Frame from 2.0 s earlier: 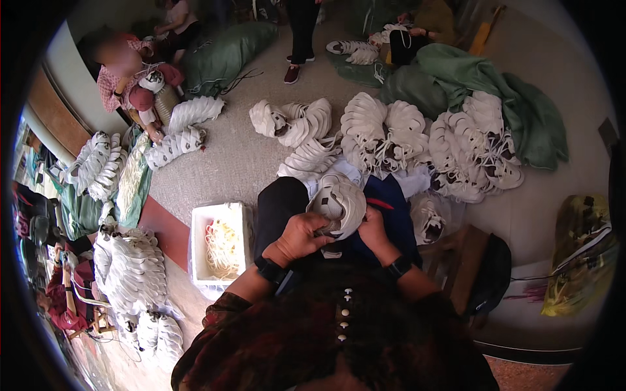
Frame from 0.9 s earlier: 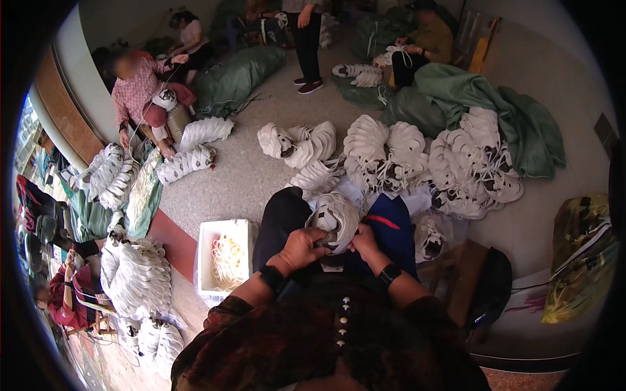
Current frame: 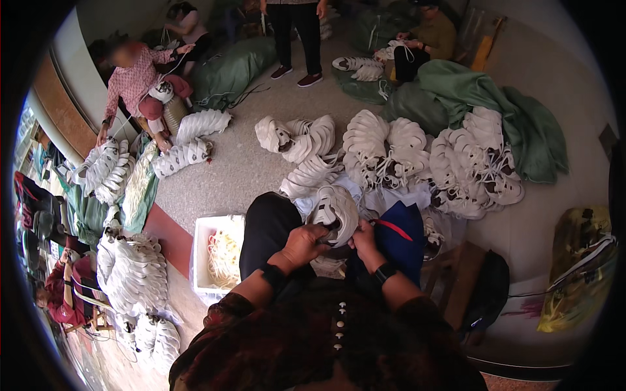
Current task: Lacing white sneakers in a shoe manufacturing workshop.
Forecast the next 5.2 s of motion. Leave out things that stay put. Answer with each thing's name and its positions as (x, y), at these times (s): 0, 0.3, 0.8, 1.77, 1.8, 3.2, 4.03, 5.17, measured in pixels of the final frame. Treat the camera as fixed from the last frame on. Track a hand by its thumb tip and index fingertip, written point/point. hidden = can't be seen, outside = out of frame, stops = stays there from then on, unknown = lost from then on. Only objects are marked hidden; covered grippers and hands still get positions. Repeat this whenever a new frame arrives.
white shoelace: hidden hidden hidden hidden hidden (238, 216) (328, 229) (330, 205)
left hand: (326, 250)/(326, 237) (328, 249)/(332, 237) (330, 249)/(333, 239) (273, 213)/(276, 206) (266, 220)/(267, 214) (250, 223)/(251, 227) (306, 228)/(305, 229) (316, 207)/(316, 207)
right hand: (350, 229)/(347, 222) (355, 230)/(357, 224) (339, 223)/(348, 207) (377, 217)/(382, 208) (378, 219)/(383, 208) (378, 226)/(384, 212) (348, 234)/(347, 236) (344, 206)/(348, 207)

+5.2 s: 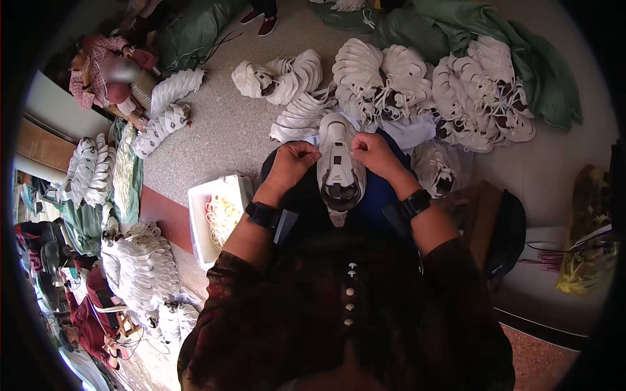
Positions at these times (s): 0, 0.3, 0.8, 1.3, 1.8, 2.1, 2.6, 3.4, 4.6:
left hand: (318, 156)/(319, 157) (325, 154)/(324, 153) (326, 148)/(323, 147) (324, 145)/(319, 145) (324, 142)/(318, 142) (330, 145)/(327, 147) (332, 151)/(331, 148) (335, 153)/(329, 151) (160, 237)/(158, 242)
right hand: (351, 152)/(356, 152) (343, 155)/(352, 151) (338, 154)/(343, 150) (336, 154)/(341, 150) (335, 150)/(339, 148) (336, 154)/(340, 149) (341, 152)/(344, 151) (351, 151)/(353, 147) (472, 150)/(475, 154)

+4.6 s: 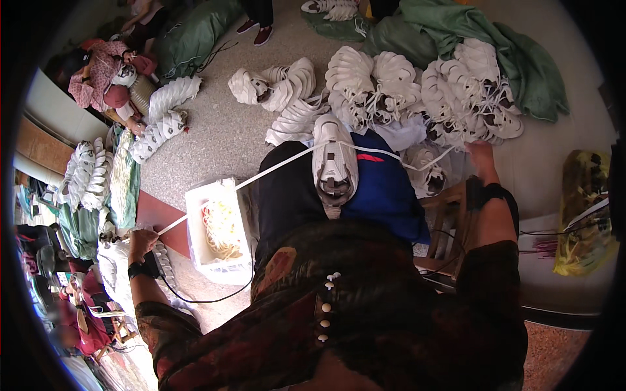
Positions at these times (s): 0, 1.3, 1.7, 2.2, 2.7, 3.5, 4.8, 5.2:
white shoelace: (333, 142) (319, 148) (325, 145) (320, 146) (309, 148) (307, 148) (310, 143) (322, 142)
left hand: (157, 235)/(155, 240) (280, 165)/(278, 172) (279, 169)/(276, 176) (279, 168)/(277, 174) (340, 151)/(339, 149) (341, 150)/(337, 151) (278, 141)/(280, 147) (318, 142)/(317, 138)
right hand: (465, 144)/(468, 149) (344, 146)/(343, 145) (343, 138)/(348, 139) (342, 141)/(346, 141) (345, 152)/(345, 148) (348, 150)/(347, 148) (333, 152)/(331, 145) (333, 154)/(332, 142)

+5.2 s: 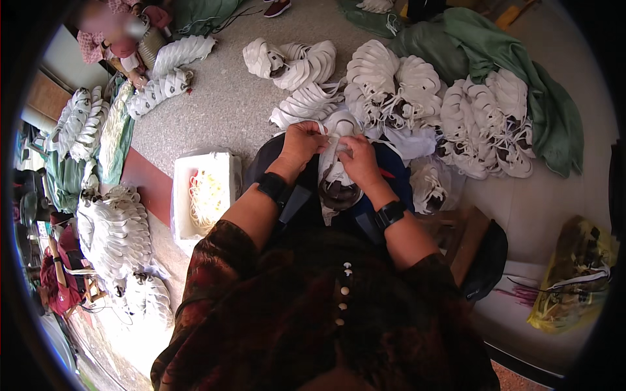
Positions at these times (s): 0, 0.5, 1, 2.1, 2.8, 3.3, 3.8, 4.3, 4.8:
white sneaker upper: (338, 161) (341, 164) (341, 162) (341, 161) (349, 160) (345, 154) (349, 162) (349, 157) (352, 171)
white shoelace: (331, 138) (337, 140) (342, 139) (371, 129) (371, 153) (368, 171) (363, 156) (370, 175) (366, 163)
left hand: (328, 137)/(328, 133) (335, 137)/(332, 131) (338, 150)/(332, 149) (327, 143)/(327, 140) (345, 192)/(345, 189) (344, 184)/(343, 175) (347, 173)/(341, 165) (340, 185)/(351, 181) (370, 212)/(370, 208)
right hand: (339, 153)/(341, 140) (342, 151)/(341, 139) (344, 146)/(341, 142) (440, 121)/(434, 121) (388, 164)/(385, 160) (384, 165)/(383, 161) (378, 146)/(377, 145) (397, 147)/(395, 147) (367, 155)/(367, 155)

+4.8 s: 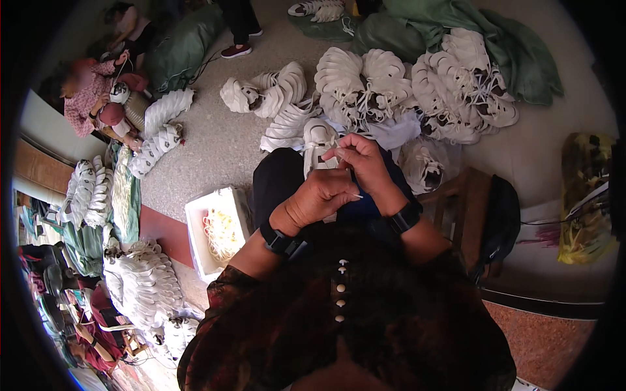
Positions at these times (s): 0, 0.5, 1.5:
white shoelace: (337, 156) (322, 157) (319, 162)
left hand: (354, 197)/(352, 193) (319, 156)/(319, 155) (315, 165)/(314, 163)
right hand: (338, 150)/(338, 150) (326, 162)/(329, 165) (323, 168)/(329, 171)

